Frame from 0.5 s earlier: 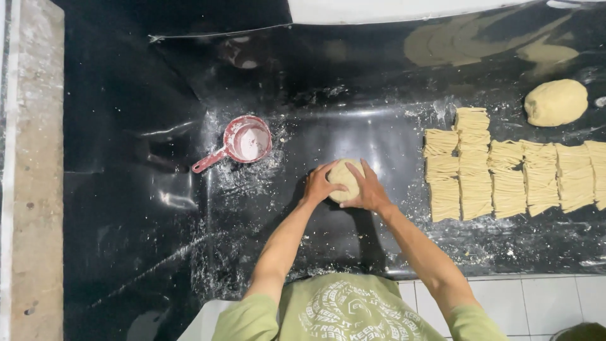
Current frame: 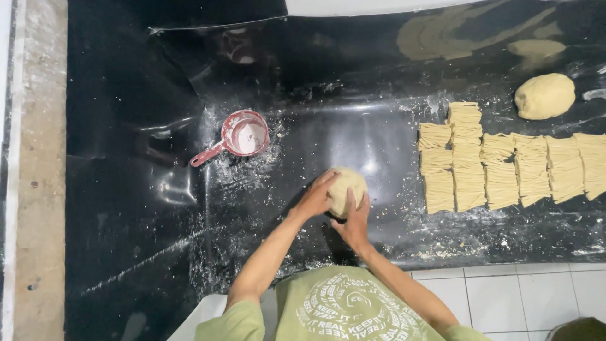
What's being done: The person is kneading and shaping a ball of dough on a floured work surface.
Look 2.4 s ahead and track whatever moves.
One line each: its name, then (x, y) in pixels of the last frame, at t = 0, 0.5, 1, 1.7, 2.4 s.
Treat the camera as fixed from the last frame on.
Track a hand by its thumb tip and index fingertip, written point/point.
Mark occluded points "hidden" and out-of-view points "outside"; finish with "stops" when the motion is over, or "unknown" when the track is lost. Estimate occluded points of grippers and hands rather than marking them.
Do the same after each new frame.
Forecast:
round ball of dough: (347, 191) (346, 181) (343, 173) (342, 175) (343, 192)
left hand: (331, 201)/(341, 176) (340, 208)/(341, 168) (330, 185)/(331, 158) (339, 187)/(331, 158) (343, 221)/(332, 179)
right hand: (329, 222)/(350, 188) (339, 211)/(350, 163) (331, 190)/(351, 154) (335, 203)/(346, 156) (340, 232)/(352, 198)

